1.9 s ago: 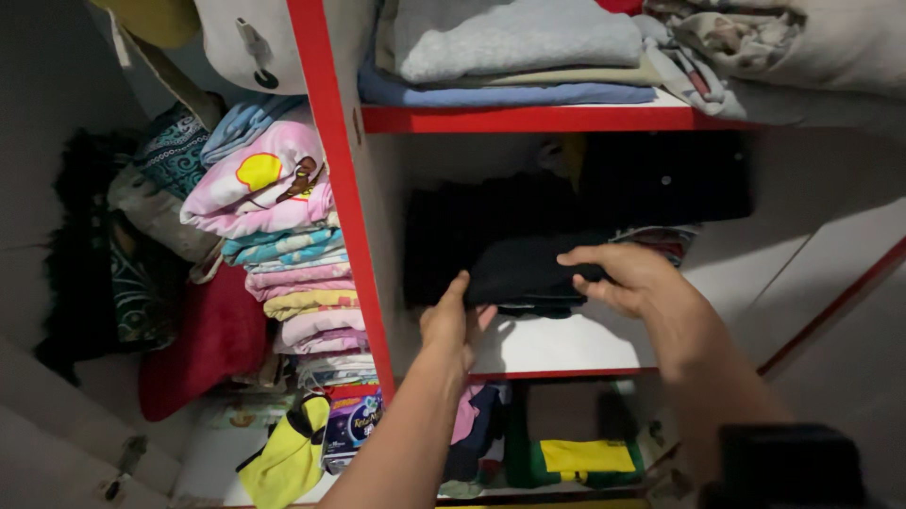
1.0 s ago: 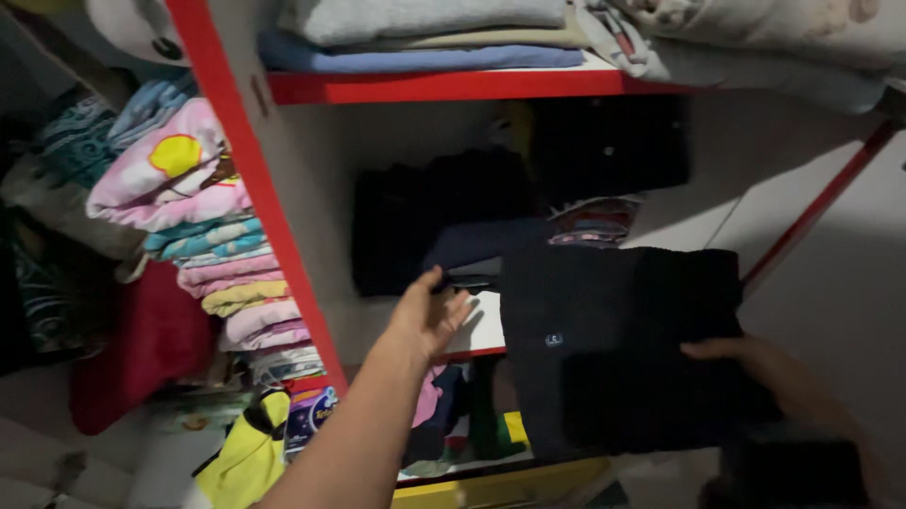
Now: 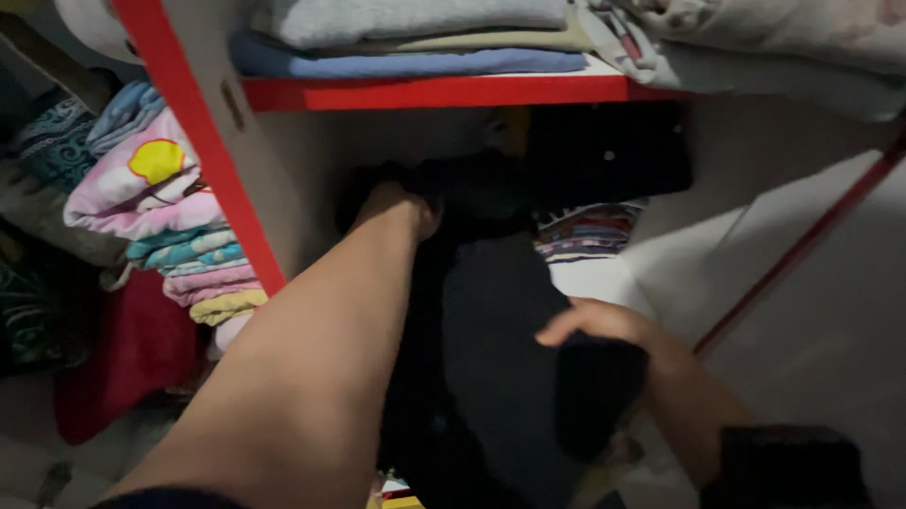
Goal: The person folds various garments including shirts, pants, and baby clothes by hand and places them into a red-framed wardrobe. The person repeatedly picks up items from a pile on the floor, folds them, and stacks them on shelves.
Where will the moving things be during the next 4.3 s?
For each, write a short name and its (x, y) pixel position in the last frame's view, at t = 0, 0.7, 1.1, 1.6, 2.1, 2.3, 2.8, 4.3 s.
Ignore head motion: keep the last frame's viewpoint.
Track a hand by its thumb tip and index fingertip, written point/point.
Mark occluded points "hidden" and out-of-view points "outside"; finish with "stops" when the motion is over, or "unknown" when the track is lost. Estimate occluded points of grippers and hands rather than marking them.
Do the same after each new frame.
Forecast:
black folded garment with small logo: (503, 353) (481, 222) (484, 223) hidden hidden hidden hidden hidden
stack of dark folded clothes: (453, 195) (447, 179) (455, 195) (429, 217) (435, 220) (430, 219) (435, 210) (420, 191)
left hand: (386, 169)/(398, 190) (437, 152)/(416, 127) (438, 158)/(426, 139) (405, 238)/(408, 240) (414, 259)/(412, 268) (391, 258)/(397, 273) (377, 224)/(370, 225) (446, 247)/(394, 219)
right hand: (552, 333)/(554, 326) (494, 221)/(484, 219) (503, 212)/(493, 216) (533, 197)/(527, 222) (532, 241)/(539, 235) (550, 187)/(544, 217) (509, 186)/(527, 153) (482, 202)/(459, 215)

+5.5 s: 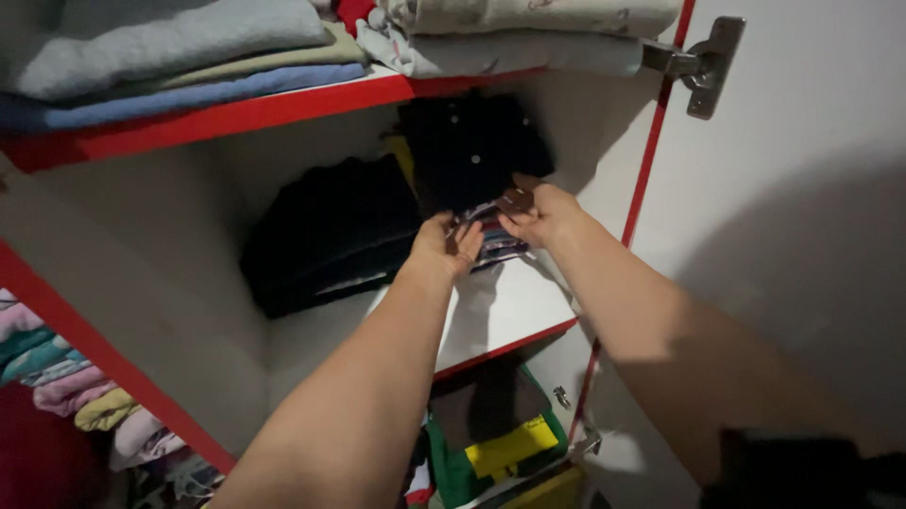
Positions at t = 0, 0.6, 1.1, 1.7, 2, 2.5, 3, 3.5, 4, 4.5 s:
plain navy shirt with white buttons: (474, 153) (463, 216) (444, 250) (471, 159) (477, 156) (475, 157) (444, 162) stops
left hand: (447, 214)/(460, 218) (429, 200)/(462, 181) (339, 208)/(383, 186) (406, 132)/(409, 127) (434, 220)/(449, 176) (448, 178)/(415, 136) (449, 286)/(449, 272) (423, 323)/(441, 310) (518, 442)/(534, 451) outside
right hand: (518, 174)/(513, 182) (515, 210)/(497, 195) (522, 246)/(508, 228) (521, 182)/(510, 169) (502, 172)/(501, 165) (533, 238)/(521, 248) (506, 249)/(506, 257) (558, 330)/(513, 317) outside/(574, 487) outside

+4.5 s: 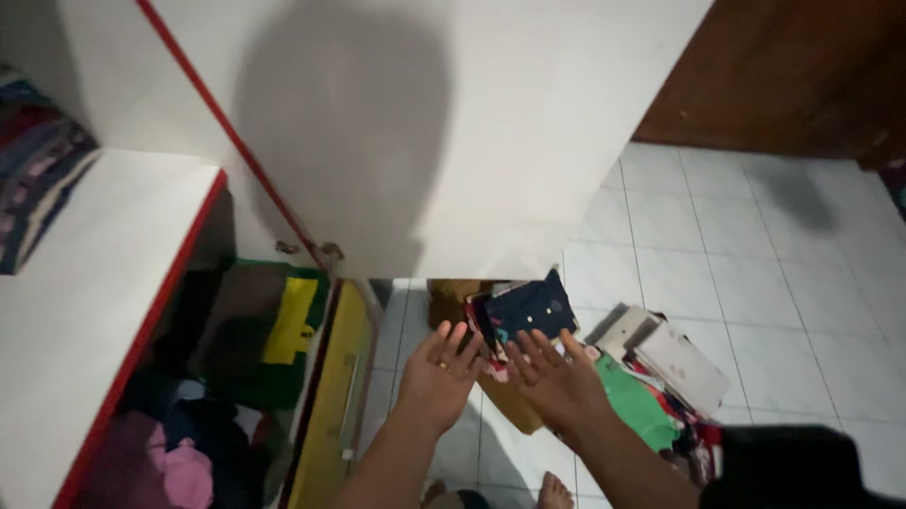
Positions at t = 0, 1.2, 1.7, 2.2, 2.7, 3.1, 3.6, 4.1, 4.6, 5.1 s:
navy buttoned shirt with teal and pink print: (529, 311) (575, 303) (586, 301) (603, 303) (577, 338) (497, 355) (173, 445) outside (49, 441) (77, 391)
left hand: (437, 332)/(447, 323) (537, 315)/(509, 322) (574, 313)/(557, 315) (597, 323)/(553, 294) (546, 356)/(542, 349) (460, 382)/(465, 374) (211, 463)/(207, 426) outside (164, 446)/(183, 440) (210, 382)/(219, 378)
right hand: (564, 330)/(532, 329) (594, 330)/(567, 344) (599, 330)/(566, 343) (623, 339)/(581, 338) (634, 342)/(584, 337) (562, 321)/(512, 331) (296, 259)/(246, 303) (55, 344)/(88, 355) (110, 307)/(107, 313) (163, 285)/(180, 281)

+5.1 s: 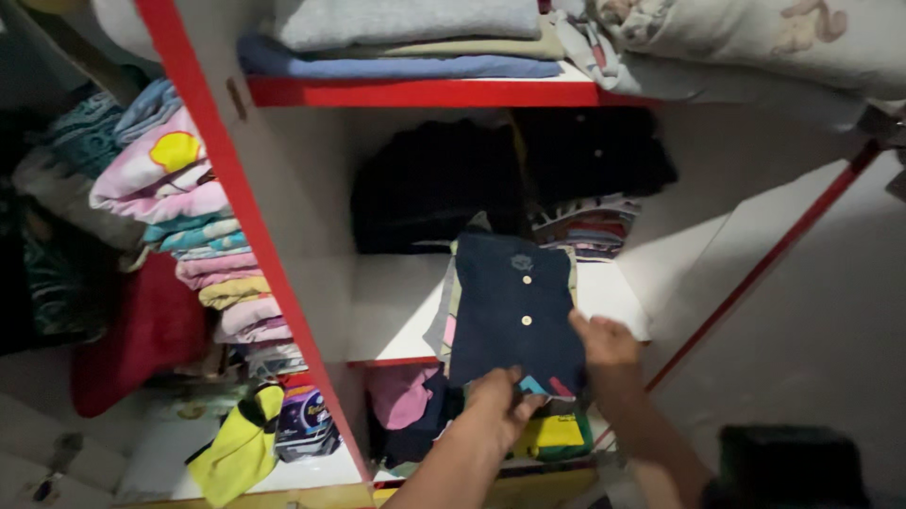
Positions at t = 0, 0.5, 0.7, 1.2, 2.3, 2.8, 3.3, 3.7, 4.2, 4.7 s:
navy buttoned shirt with teal and pink print: (515, 317) (506, 299) (511, 293) (592, 321) (659, 182) (610, 179) (612, 178) (623, 156) (622, 168) (619, 156)
left hand: (517, 368)/(518, 369) (505, 340)/(508, 352) (474, 304)/(508, 320) (508, 267)/(544, 271) (545, 143)/(581, 138) (549, 139)/(557, 132) (551, 186)/(556, 165) (563, 116)/(553, 95) (570, 157)/(560, 133) (555, 207)/(546, 194)
right hand: (577, 313)/(580, 318) (565, 341)/(549, 347) (557, 326)/(542, 317) (630, 327)/(607, 318) (685, 221)/(658, 211) (651, 190)/(656, 172) (651, 195)/(643, 188) (666, 154)/(671, 142) (645, 186)/(646, 181) (628, 245)/(622, 248)

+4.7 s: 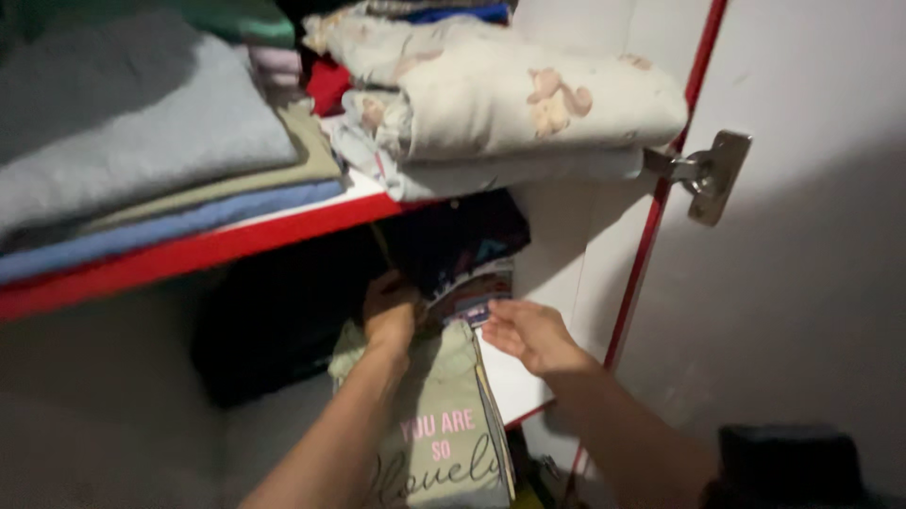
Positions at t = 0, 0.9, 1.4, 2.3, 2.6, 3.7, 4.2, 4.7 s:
light green shirt with 'You are so lovely' print: (432, 417) (432, 417) (418, 415) outside outside outside outside outside
left hand: (416, 288)/(405, 276) outside/(420, 446) (426, 487)/(397, 414) (425, 492)/(463, 446) outside/(449, 481) outside outside outside
right hand: (496, 305)/(493, 308) (483, 460)/(481, 464) (448, 390)/(433, 383) (594, 429)/(535, 423) (639, 432)/(584, 405) outside outside outside

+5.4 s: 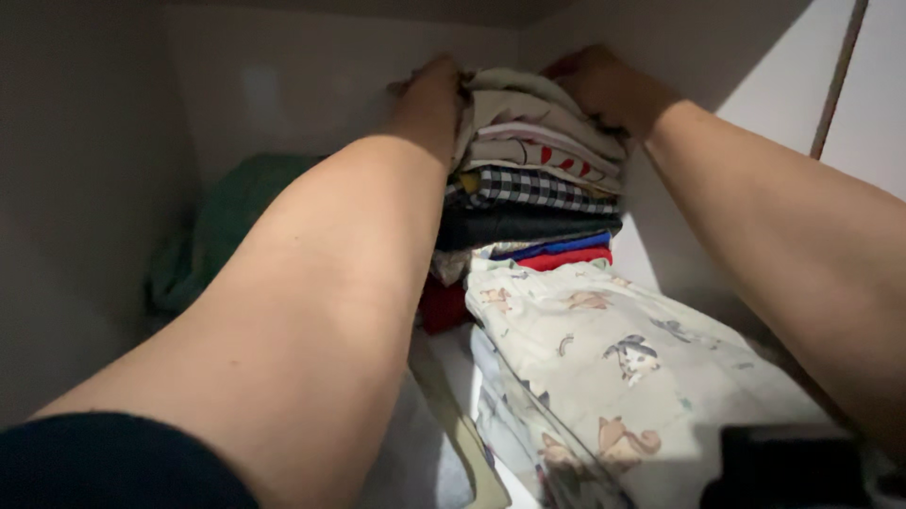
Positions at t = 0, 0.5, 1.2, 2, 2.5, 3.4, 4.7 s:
light green shirt with 'You are so lovely' print: (517, 88) (531, 108) hidden hidden hidden hidden hidden
left hand: (463, 85)/(456, 84) (459, 96)/(459, 107) (406, 302)/(457, 260) outside outside outside outside/(286, 500)

